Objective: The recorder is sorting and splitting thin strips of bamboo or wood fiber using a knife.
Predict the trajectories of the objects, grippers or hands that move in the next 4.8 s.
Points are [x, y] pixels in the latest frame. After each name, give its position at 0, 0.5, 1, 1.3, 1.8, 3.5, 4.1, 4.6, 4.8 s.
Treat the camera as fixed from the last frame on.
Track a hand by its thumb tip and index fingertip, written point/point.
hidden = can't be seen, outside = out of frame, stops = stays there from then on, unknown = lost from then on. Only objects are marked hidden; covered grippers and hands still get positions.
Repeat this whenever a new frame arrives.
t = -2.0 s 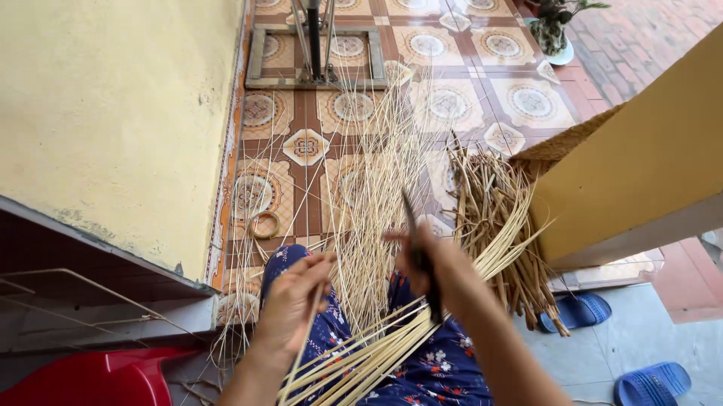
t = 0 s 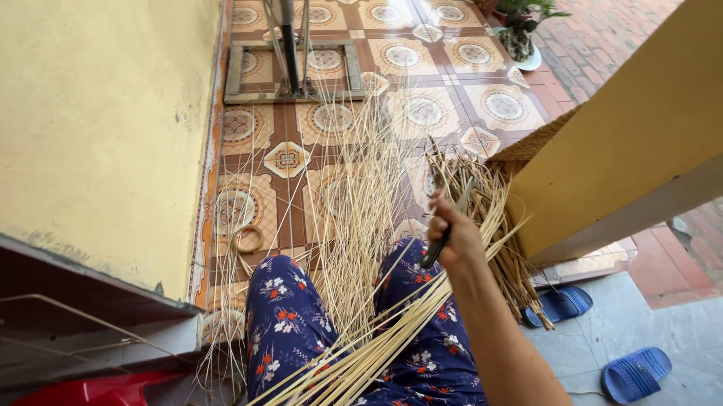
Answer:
black-handled knife: [448, 226] [497, 231] [489, 112] [469, 163] hidden [367, 281] [385, 229] [417, 306] [393, 325]
thin bamboo strip: [390, 274] [395, 271] [463, 117] [462, 141] [372, 221] [342, 155] hidden hidden hidden
thin bamboo strip: hidden hidden hidden hidden hidden hidden [368, 344] [315, 309] [308, 291]
right hand: [440, 200]/[434, 199] [491, 208]/[493, 206] [469, 102]/[475, 85] [449, 147]/[440, 144] [333, 322]/[335, 320] [352, 272]/[341, 261] [368, 234]/[373, 241] [392, 303]/[383, 295] [374, 327]/[361, 324]

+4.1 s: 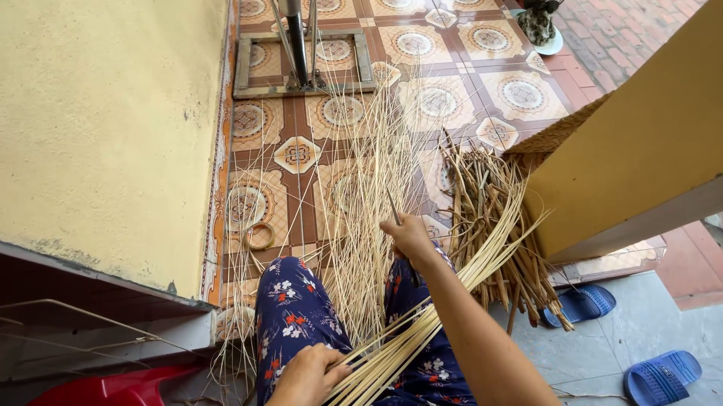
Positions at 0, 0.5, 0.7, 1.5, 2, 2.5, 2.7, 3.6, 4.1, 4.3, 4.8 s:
black-handled knife: [399, 220] [429, 300] [404, 317] [421, 295] [425, 325] [410, 347] [409, 347] [408, 345] [411, 343] [414, 337] [413, 336]
thin bamboo strip: [378, 335] [326, 299] [319, 280] [397, 295] [390, 280] [384, 298] [384, 298] [384, 294] [385, 287] [390, 284] [392, 270]
left hand: [348, 362]/[344, 350] [319, 318]/[328, 302] [317, 295]/[333, 281] [370, 325]/[386, 301] [377, 312]/[377, 288] [385, 313]/[383, 289] [385, 313]/[384, 290] [381, 308]/[386, 286] [388, 310]/[386, 285] [389, 311]/[391, 294] [386, 306]/[389, 291]
right hand: [381, 225]/[386, 232] [404, 296]/[395, 287] [384, 319]/[372, 315] [401, 273]/[398, 278] [420, 297]/[398, 283] [410, 332]/[393, 290] [409, 330]/[393, 292] [411, 327]/[393, 293] [414, 323]/[395, 283] [420, 319]/[400, 278] [412, 316]/[393, 281]

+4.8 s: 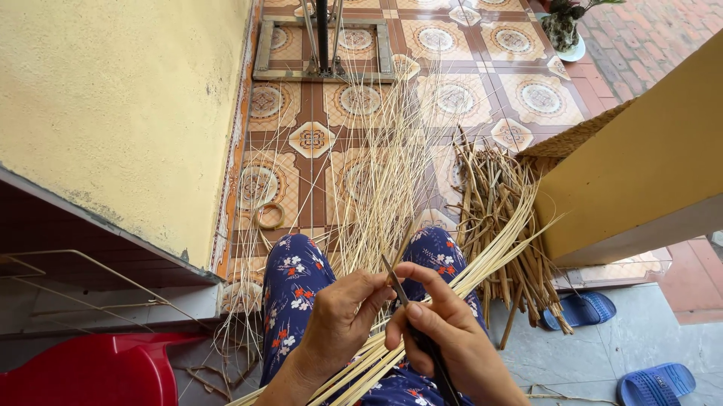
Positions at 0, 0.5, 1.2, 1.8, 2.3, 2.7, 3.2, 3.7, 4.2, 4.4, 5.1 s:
black-handled knife: [416, 323] [412, 323] [415, 322] [411, 318] [408, 319] [406, 321] [449, 269] [488, 261] [431, 217] [411, 221] [422, 216]
thin bamboo strip: [399, 257] [410, 237] [400, 244] [400, 222] [402, 200] [383, 253] [424, 257] [464, 288] hidden hidden hidden
left hand: [390, 292]/[394, 277] [389, 291]/[393, 273] [385, 293]/[391, 287] [388, 285]/[391, 278] [375, 276]/[368, 243] [390, 254]/[391, 245] [385, 234]/[388, 225] [292, 214]/[284, 197] [256, 237]/[267, 249] [262, 251]/[256, 243] [247, 250]/[252, 254]
right hand: [416, 303]/[399, 269] [408, 302]/[390, 275] [411, 293]/[395, 264] [404, 291]/[388, 267] [399, 289]/[381, 267] [396, 290]/[381, 268] [429, 271]/[445, 244] [467, 243]/[453, 239] [421, 175]/[417, 172] [402, 211]/[407, 202] [414, 201]/[407, 192]

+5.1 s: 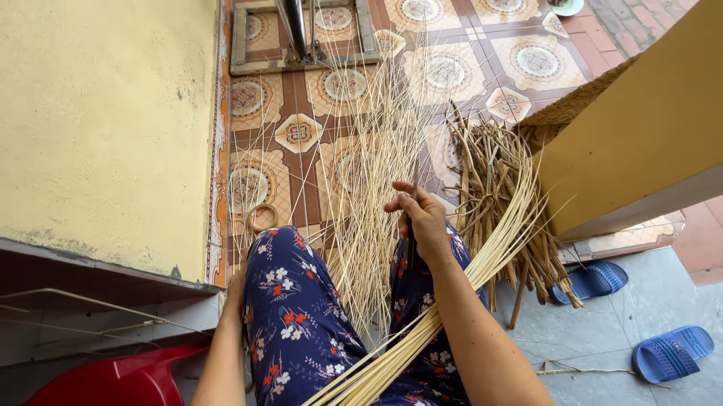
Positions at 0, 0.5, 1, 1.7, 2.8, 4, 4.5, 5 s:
black-handled knife: [412, 209] [410, 210] [418, 208] [479, 249] [491, 280] [445, 294] [436, 294] [384, 338]
thin bamboo strip: hidden hidden hidden hidden [421, 314] hidden [314, 238] [360, 291]
left hand: [245, 258]/[250, 260] [240, 266]/[246, 267] [299, 268]/[300, 262] [394, 341]/[392, 334] [386, 346]/[387, 338] unknown
right hand: [403, 193]/[395, 184] [400, 195]/[390, 187] [412, 182]/[400, 177] [471, 226]/[453, 217] [485, 251]/[466, 241] [430, 265]/[419, 253] [418, 271]/[406, 259] [360, 323]/[350, 333]

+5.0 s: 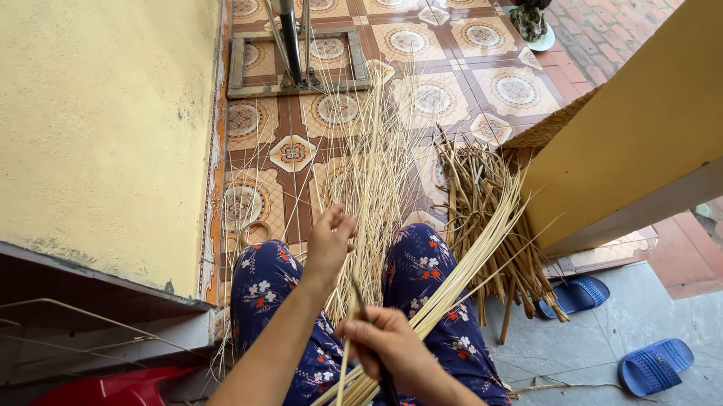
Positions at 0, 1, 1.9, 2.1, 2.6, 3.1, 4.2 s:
black-handled knife: [373, 338] [391, 326] [388, 326] [388, 327] [389, 325] [402, 323] [395, 309]
thin bamboo strip: [350, 293] [365, 276] [364, 285] [365, 285] [368, 280] [375, 272] [382, 241]
left hand: [351, 218]/[348, 207] [364, 292]/[359, 266] [370, 301]/[366, 272] [370, 301]/[367, 271] [370, 299]/[372, 270] [372, 298]/[371, 270] [366, 287]/[369, 275]
right hand: [350, 323]/[340, 334] [395, 315]/[380, 273] [391, 318]/[374, 276] [391, 319]/[374, 277] [390, 312]/[373, 277] [405, 307]/[385, 267] [388, 287]/[373, 261]

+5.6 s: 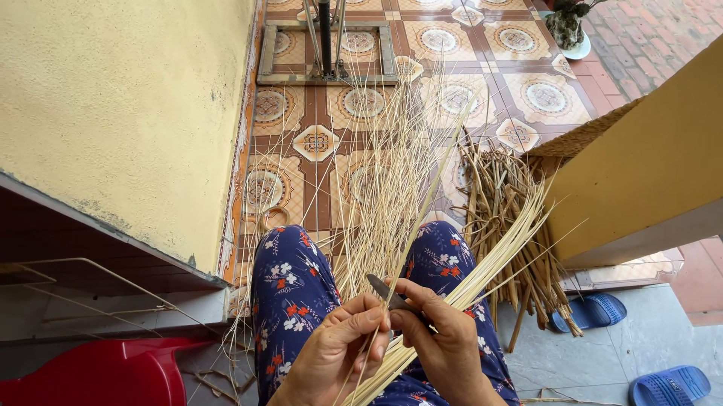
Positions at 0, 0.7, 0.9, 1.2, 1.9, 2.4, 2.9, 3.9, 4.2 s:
black-handled knife: [401, 302] [401, 305] [403, 304] [414, 282] [403, 300] [416, 279] [388, 305] [410, 275] [397, 288]
thin bamboo strip: [412, 242] [413, 243] [414, 242] [425, 254] [427, 239] [428, 253] [407, 253] [411, 262] [403, 264]
left hand: [373, 309]/[380, 322] [376, 311]/[388, 327] [377, 314]/[387, 333] [376, 333]/[382, 349] [375, 313]/[383, 318] [351, 350]/[357, 359] [361, 315]/[372, 310] [350, 362]/[355, 366] [364, 321]/[373, 315]
right hand: [394, 317]/[397, 281] [396, 323]/[397, 286] [399, 320]/[400, 288] [412, 304]/[407, 275] [397, 312]/[395, 280] [414, 293]/[411, 267] [385, 316]/[382, 288] [404, 288]/[401, 269] [394, 299]/[392, 278]

